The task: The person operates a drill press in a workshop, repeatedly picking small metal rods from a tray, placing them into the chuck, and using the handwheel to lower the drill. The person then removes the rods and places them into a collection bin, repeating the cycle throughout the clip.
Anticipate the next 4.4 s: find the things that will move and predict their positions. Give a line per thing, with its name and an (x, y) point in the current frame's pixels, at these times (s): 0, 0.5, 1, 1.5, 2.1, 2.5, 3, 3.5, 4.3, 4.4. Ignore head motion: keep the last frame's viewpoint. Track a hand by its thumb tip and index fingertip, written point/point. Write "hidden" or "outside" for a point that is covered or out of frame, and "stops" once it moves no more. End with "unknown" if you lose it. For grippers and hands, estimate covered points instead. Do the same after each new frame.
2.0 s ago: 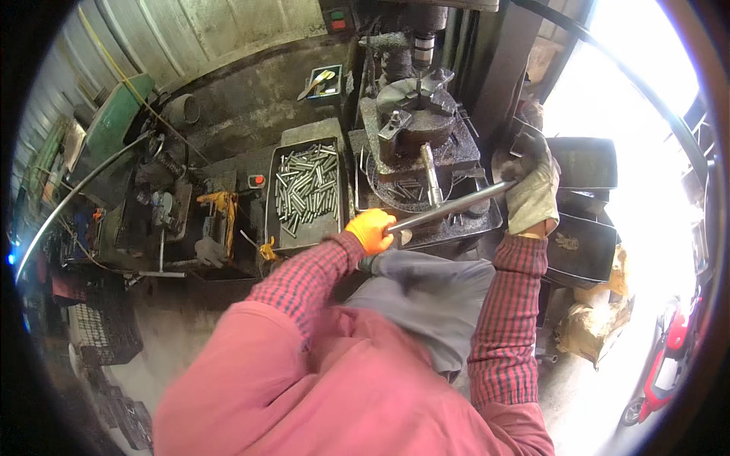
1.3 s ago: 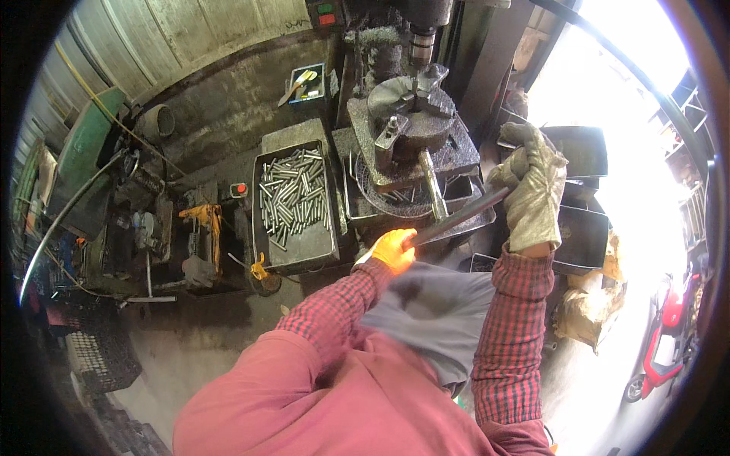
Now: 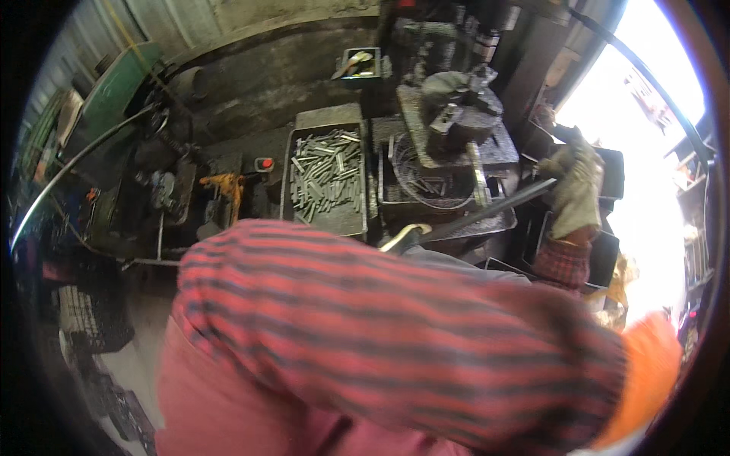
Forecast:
T-handle steel chuck key: (484, 211) (487, 210) (486, 211) (497, 196) (490, 211) (500, 193) (509, 196) (515, 192) (493, 209) (493, 209)
small metal rod: hidden hidden hidden hidden hidden (318, 168) (435, 86) (461, 85) (403, 80) (376, 98)
left hand: (604, 362)/(627, 337) (597, 360)/(619, 340) (359, 220)/(352, 210) (314, 193)/(307, 193) (315, 195)/(305, 191) (324, 167)/(322, 166) (439, 92)/(436, 77) (465, 91)/(459, 92) (391, 72)/(398, 72) (357, 91)/(369, 91)
right hand: (576, 128)/(559, 132) (579, 126)/(558, 126) (582, 133)/(560, 135) (592, 142)/(561, 140) (385, 237)/(389, 237) (418, 203)/(429, 190) (515, 206)/(515, 194) (411, 209)/(412, 187) (509, 305)/(516, 294) (514, 301)/(519, 287)

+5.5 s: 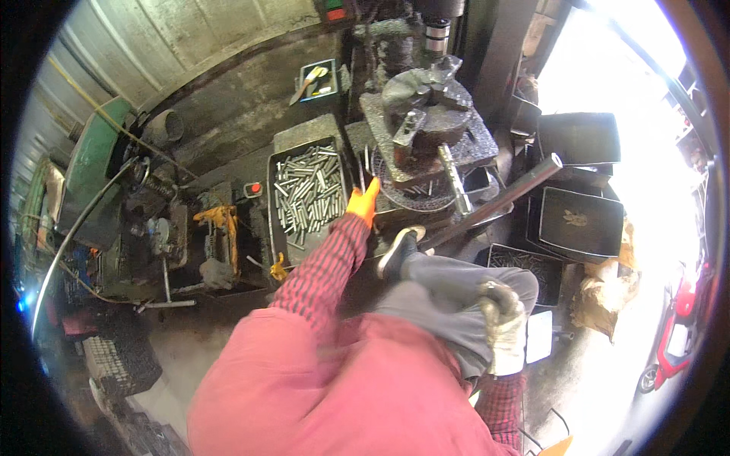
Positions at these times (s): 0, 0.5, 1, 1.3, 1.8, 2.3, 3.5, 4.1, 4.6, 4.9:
small metal rod: (367, 182) (429, 262) (411, 69) (413, 74) (353, 89) (326, 128) hidden hidden hidden hidden
small metal rod: hidden hidden hidden hidden hidden hidden hidden hidden (314, 204) (313, 225)
left hand: (376, 182)/(366, 188) (435, 276)/(441, 256) (413, 72)/(414, 67) (408, 77)/(408, 76) (348, 85)/(353, 81) (330, 132)/(330, 124) (310, 202)/(303, 196) (304, 206)/(299, 203) (313, 195)/(314, 192) (319, 229)/(312, 219)
right hand: (482, 302)/(487, 287) (427, 282)/(424, 263) (437, 291)/(446, 265) (436, 295)/(441, 270) (449, 299)/(455, 273) (457, 301)/(460, 281) (484, 312)/(492, 297) (491, 299)/(499, 286) (506, 338)/(511, 322) (510, 344)/(520, 320)

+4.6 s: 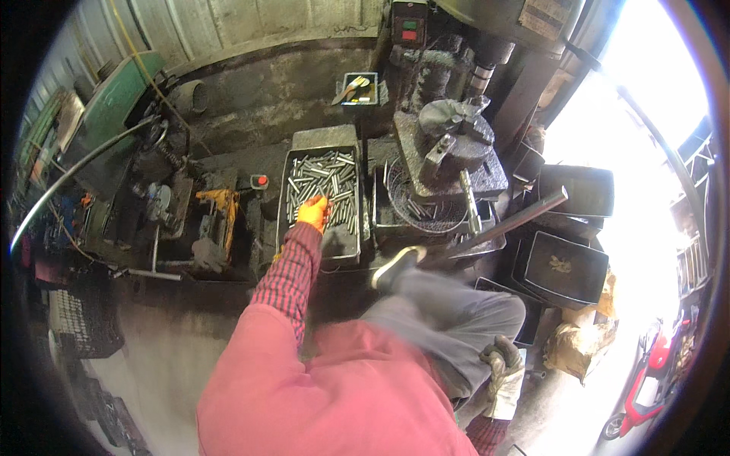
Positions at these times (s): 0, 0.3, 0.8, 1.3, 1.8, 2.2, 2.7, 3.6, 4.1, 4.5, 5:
small metal rod: (324, 205) (323, 224) (374, 259) (318, 266) (277, 168) (294, 134) hidden hidden hidden (260, 133) (237, 210)
left hand: (326, 196)/(326, 194) (329, 229)/(322, 218) (379, 263)/(379, 254) (325, 268)/(321, 254) (281, 181)/(278, 158) (297, 137)/(297, 129) (375, 158)/(378, 157) (387, 174)/(385, 176) (375, 115)/(377, 112) (253, 128)/(257, 129) (224, 203)/(232, 206)
right hand: (494, 354)/(499, 341) (501, 357)/(510, 337) (475, 346)/(485, 321) (376, 267)/(373, 251) (366, 238)/(366, 230) (354, 218)/(374, 210) (371, 233)/(373, 238) (359, 250)/(363, 254) (359, 256)/(364, 259) (379, 254)/(377, 244) (378, 245)/(372, 237)

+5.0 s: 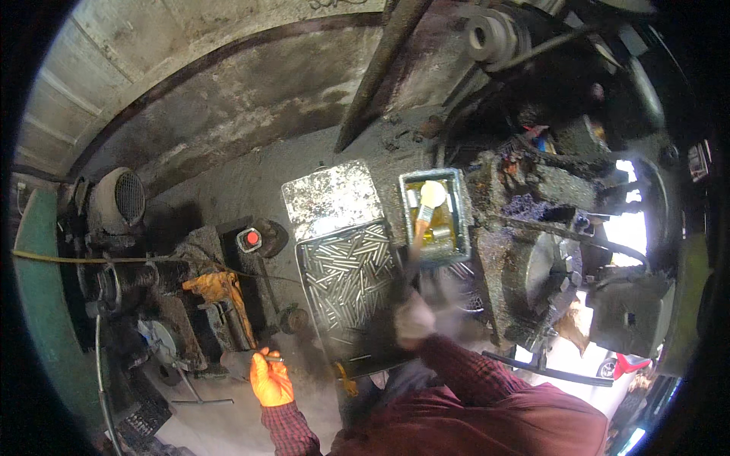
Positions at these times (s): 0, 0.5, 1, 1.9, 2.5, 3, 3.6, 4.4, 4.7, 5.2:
small metal rod: (273, 358) (304, 228) (370, 138) hidden hidden hidden hidden hidden hidden hidden
thick steel bar: hidden hidden hidden hidden hidden (385, 104) (252, 340) outside outside (166, 453)
left hand: (254, 358)/(263, 353) (293, 217)/(304, 216) (380, 143)/(378, 139) (436, 179)/(438, 176) (422, 161)/(419, 157) (378, 108)/(381, 120) (266, 345)/(276, 349) (218, 442)/(228, 440) outside outside
right hand: (417, 302)/(407, 292) (435, 322)/(442, 320) (413, 310)/(411, 306) (410, 307)/(408, 307) (409, 313)/(407, 313) (406, 322)/(410, 321) (419, 288)/(421, 288) (349, 342)/(353, 305) outside/(213, 450) outside/(189, 451)

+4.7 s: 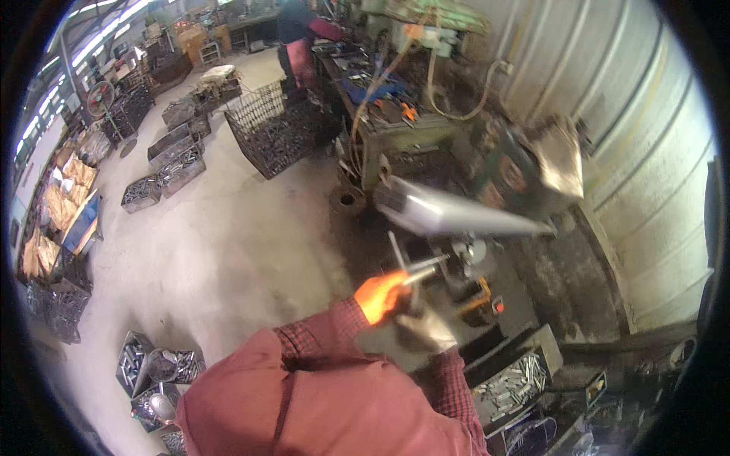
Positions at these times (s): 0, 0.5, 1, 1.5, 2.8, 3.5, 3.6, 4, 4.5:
small metal rod: hidden hidden hidden hidden (434, 399) (576, 443) (586, 443) (592, 442) (595, 446)
thick steel bar: (417, 275) (333, 207) (386, 99) (397, 108) hidden hidden hidden hidden hidden
left hand: (400, 278)/(405, 282) (264, 252)/(283, 262) (205, 279)/(216, 284) (246, 210)/(250, 212) (439, 380)/(435, 387) (570, 437)/(571, 436) (579, 440)/(581, 438) (586, 442)/(586, 441) (590, 445)/(590, 439)
right hand: (398, 319)/(405, 298) (334, 251)/(337, 242) (372, 132)/(382, 124) (344, 172)/(352, 166) outside outside outside outside outside

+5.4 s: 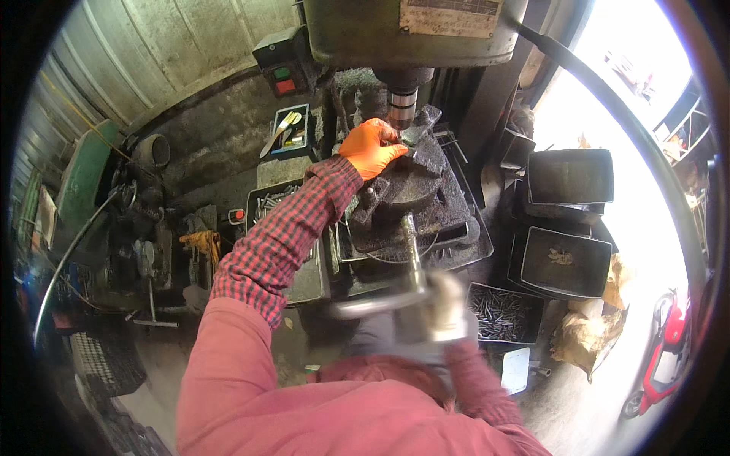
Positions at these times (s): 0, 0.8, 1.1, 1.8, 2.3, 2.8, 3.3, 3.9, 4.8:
small wooden-handled oil brush: (278, 133) (278, 133) (278, 133) (278, 133) (273, 129) (283, 143) (372, 145) (281, 127) (285, 132)
left hand: (403, 151)/(394, 143) (402, 152)/(392, 137) (338, 172)/(333, 150) (280, 216)/(278, 210) (267, 145)/(259, 139) (273, 142)/(268, 145) (336, 154)/(341, 148) (266, 135)/(265, 136) (271, 186)/(266, 182)
right hand: (417, 286)/(420, 270) (386, 327)/(388, 317) (541, 282)/(563, 267) (470, 263)/(494, 269) (472, 266)/(497, 273) (473, 260)/(496, 264) (475, 254)/(495, 263) (473, 250)/(496, 258) unknown

